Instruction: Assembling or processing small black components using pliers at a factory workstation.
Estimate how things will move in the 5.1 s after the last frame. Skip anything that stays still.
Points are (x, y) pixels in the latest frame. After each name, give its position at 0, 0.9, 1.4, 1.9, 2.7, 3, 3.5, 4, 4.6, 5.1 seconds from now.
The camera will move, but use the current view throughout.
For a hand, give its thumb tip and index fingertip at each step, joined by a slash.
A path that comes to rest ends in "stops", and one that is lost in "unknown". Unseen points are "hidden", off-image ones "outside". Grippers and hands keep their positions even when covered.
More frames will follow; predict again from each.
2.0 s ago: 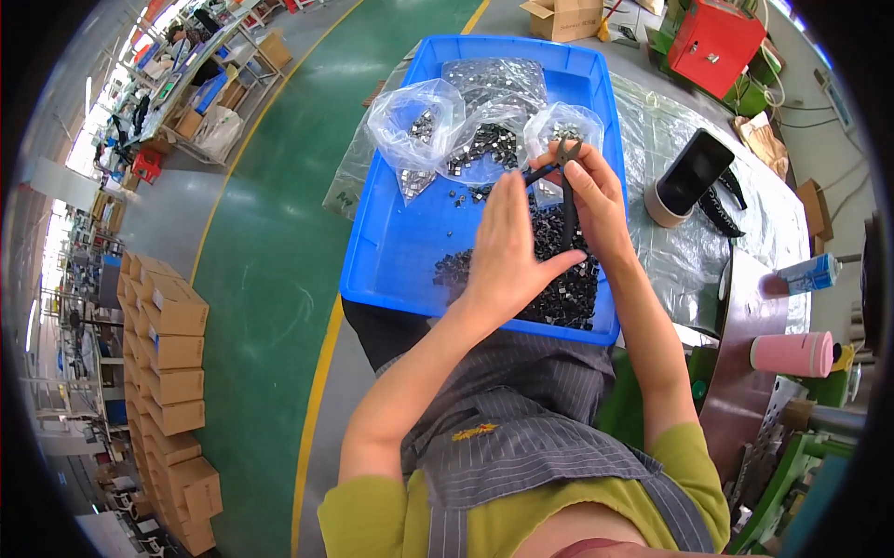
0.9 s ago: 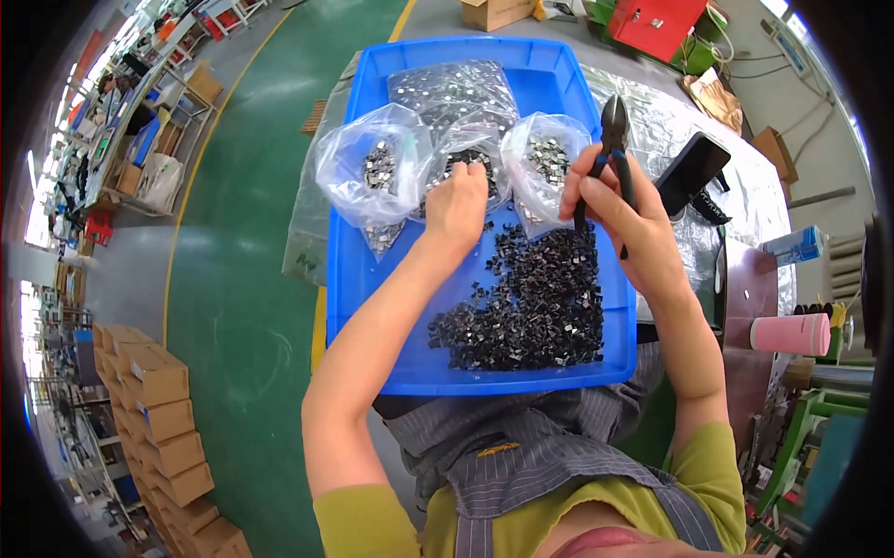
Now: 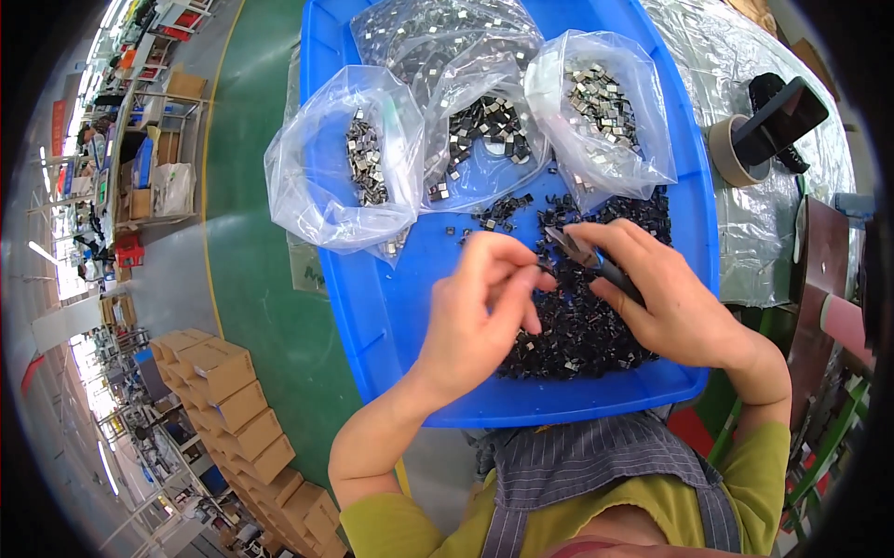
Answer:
black-handled cutting pliers: (598, 262) (599, 280) (601, 278) (594, 312) (581, 305) (576, 298) (578, 307) stops
small black and metal component: (541, 264) (554, 266) (557, 264) (546, 292) (532, 285) (524, 280) (533, 286) (533, 282) (530, 281) (542, 291)
left hand: (530, 272)/(526, 258) (548, 277)/(543, 253) (551, 277)/(545, 253) (537, 304)/(557, 274) (521, 291)/(514, 274) (514, 286)/(506, 264) (527, 289)/(511, 279) (527, 281)/(524, 270) (522, 283)/(515, 246) (533, 299)/(549, 244)
right hand: (601, 283)/(582, 232) (589, 300)/(564, 232) (588, 300)/(583, 256) (574, 322)/(576, 293) (576, 336)/(567, 308) (575, 327)/(568, 300) (576, 339)/(557, 300) (574, 337)/(575, 305) (573, 340)/(566, 306) (576, 342)/(570, 321)

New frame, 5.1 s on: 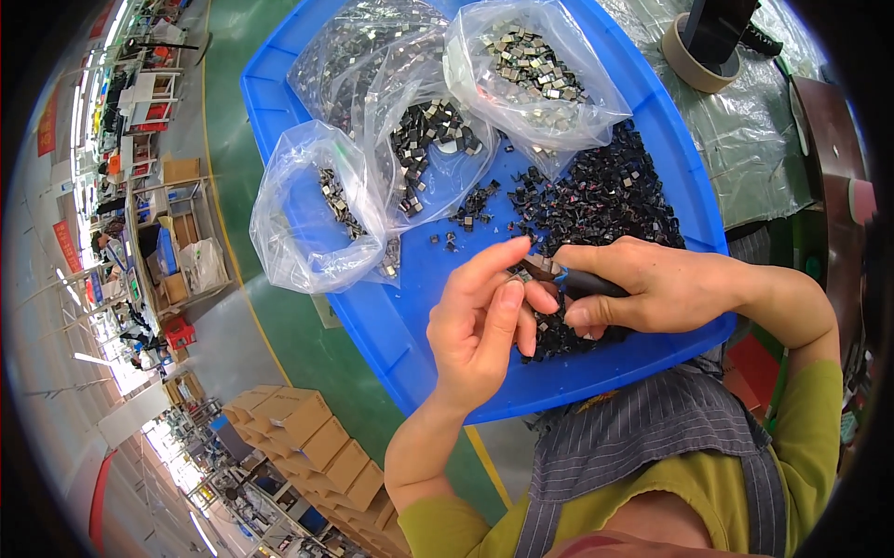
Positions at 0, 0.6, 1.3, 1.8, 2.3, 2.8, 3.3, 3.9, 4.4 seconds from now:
black-handled cutting pliers: (571, 279) (572, 285) (570, 281) (581, 227) (580, 272) (590, 266) (597, 275) (602, 305) (605, 343)
small black and metal component: (518, 278) (511, 280) (513, 271) (503, 276) (504, 266) (517, 268) hidden hidden hidden
left hand: (512, 287)/(511, 229) (506, 283)/(479, 223) (509, 275)/(504, 271) (496, 278)/(509, 283) (496, 273)/(503, 258) (510, 285)/(522, 267) (532, 303)/(544, 287) (515, 179)/(512, 165) (438, 138)/(432, 138)
right hand: (572, 317)/(568, 296) (574, 319)/(558, 291) (569, 320)/(577, 306) (577, 264)/(579, 255) (579, 309)/(572, 291) (587, 317)/(586, 314) (585, 327)/(584, 297) (593, 315)/(581, 292) (599, 342)/(584, 328)

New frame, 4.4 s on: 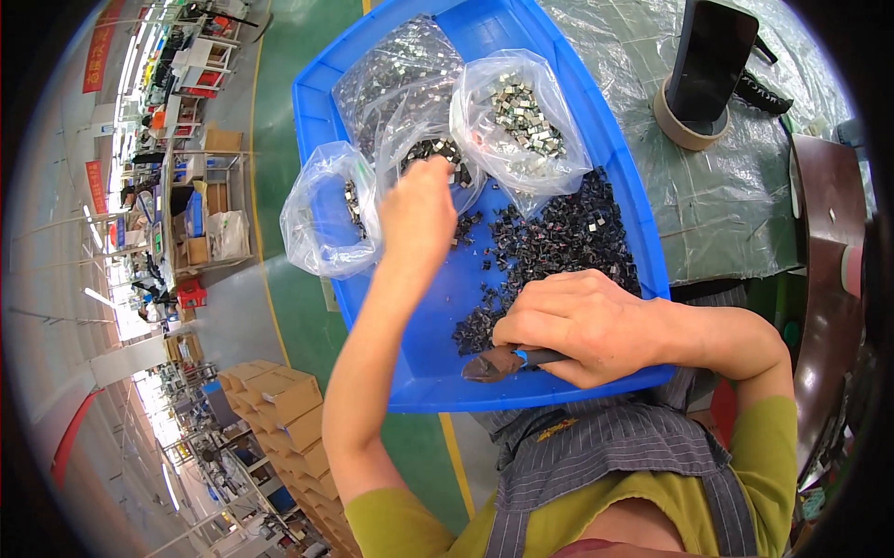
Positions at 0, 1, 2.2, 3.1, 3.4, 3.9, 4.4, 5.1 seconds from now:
black-handled cutting pliers: (531, 357) (546, 277) (545, 294) (528, 311) (528, 315) (531, 318) (532, 311) (529, 318)
small black and metal component: hidden (461, 281) (488, 285) (477, 300) (474, 302) (480, 305) (484, 299) (481, 309)
left hand: (440, 170)/(437, 169) (454, 293)/(445, 276) (483, 296)/(496, 264) (473, 306)/(463, 251) (469, 308)/(477, 272) (477, 306)/(483, 261) (482, 302)/(480, 297) (483, 309)/(473, 308)
right hand: (529, 356)/(511, 340) (542, 291)/(522, 255) (537, 316)/(524, 286) (521, 339)/(525, 326) (525, 342)/(523, 322) (530, 347)/(522, 319) (527, 339)/(539, 313) (528, 346)/(533, 317)

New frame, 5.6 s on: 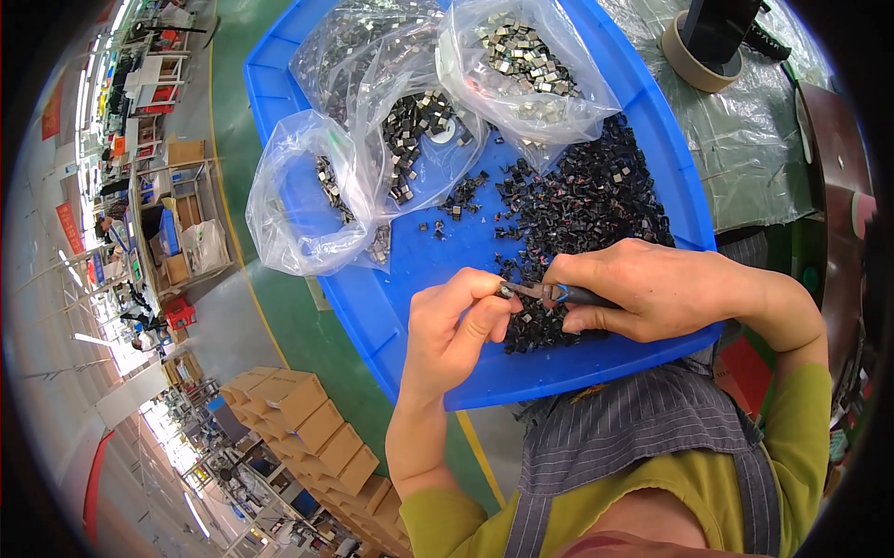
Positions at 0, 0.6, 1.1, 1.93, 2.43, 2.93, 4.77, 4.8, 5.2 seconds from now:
black-handled cutting pliers: (567, 293) (572, 292) (571, 297) (568, 302) (574, 286) (574, 283) (593, 248) stops
left hand: (504, 294)/(508, 300) (511, 290)/(511, 296) (512, 295)/(512, 302) (520, 308)/(528, 305) (523, 287)/(510, 272) (498, 285)/(522, 241) (542, 266)/(540, 263) (541, 270)/(540, 271) (550, 273)/(543, 274)
right hand: (573, 328)/(568, 293) (574, 330)/(580, 294) (573, 332)/(579, 293) (576, 325)/(583, 290) (583, 313)/(588, 280) (572, 310)/(572, 278) (587, 282)/(582, 259) stops

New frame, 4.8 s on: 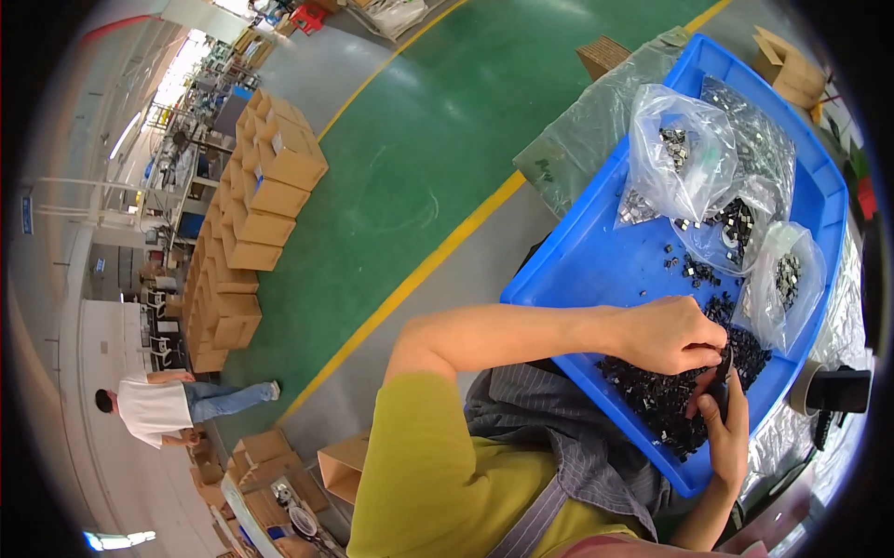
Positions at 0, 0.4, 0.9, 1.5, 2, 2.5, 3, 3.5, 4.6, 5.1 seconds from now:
black-handled cutting pliers: (722, 382) (724, 387) (712, 388) (720, 390) (709, 383) (696, 386) (699, 384) (730, 379) (725, 384) (717, 385)
left hand: (709, 359)/(703, 358) (714, 367)/(710, 362) (701, 343)/(723, 332) (695, 336)/(737, 333) (713, 313)/(737, 308) (786, 228)/(779, 225) (736, 243)/(739, 234) (723, 342)/(748, 317) (732, 347)/(749, 337) (729, 347)/(741, 345)
right hand: (701, 392)/(704, 379) (704, 396)/(709, 378) (699, 399)/(702, 378) (706, 401)/(706, 378) (696, 396)/(704, 374) (688, 396)/(702, 376) (690, 394)/(705, 373) (712, 382)/(734, 348) (708, 386)/(729, 362) (700, 385)/(717, 376)

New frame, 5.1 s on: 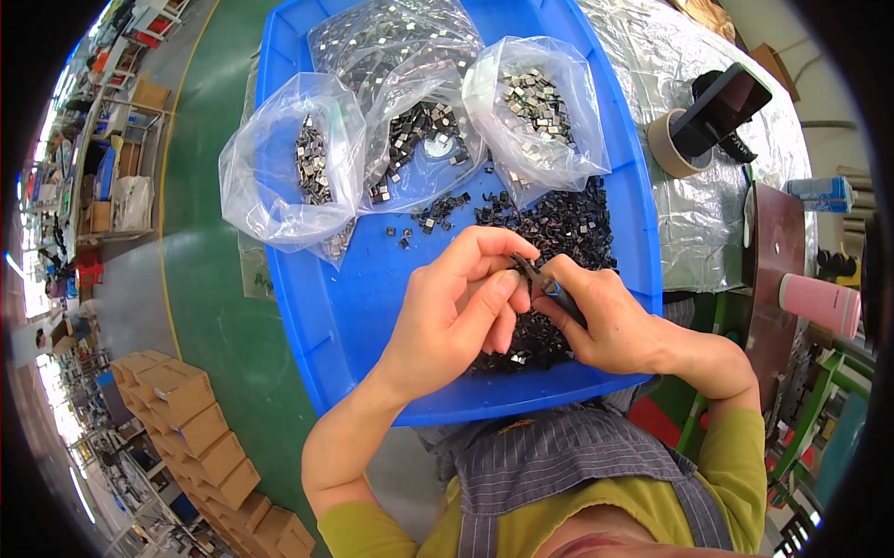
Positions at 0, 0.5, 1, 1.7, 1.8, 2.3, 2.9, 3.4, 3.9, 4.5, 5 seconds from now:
black-handled cutting pliers: (557, 292) (554, 299) (547, 291) (547, 290) (548, 289) (547, 294) (543, 282) (544, 277) (553, 274) (552, 283) (556, 183)
small black and metal component: (518, 268) (506, 273) (505, 268) (506, 263) (505, 260) (499, 277) (492, 257) (489, 257) (502, 260) hidden hidden
left hand: (510, 277)/(528, 251) (495, 275)/(484, 257) (492, 269)/(482, 251) (499, 264)/(488, 253) (497, 259)/(490, 247) (490, 280)/(493, 275) (487, 261)/(501, 233) (475, 250)/(490, 242) (491, 259)/(503, 245) (430, 190)/(422, 186) (541, 119)/(545, 111)
right hand: (539, 311)/(547, 285) (549, 327)/(540, 305) (542, 320)/(540, 290) (541, 323)/(545, 297) (542, 322)/(546, 296) (541, 326)/(541, 294) (535, 298)/(544, 268) (547, 291)/(546, 259) (573, 285)/(555, 240) (543, 310)/(527, 287) (539, 204)/(523, 179)

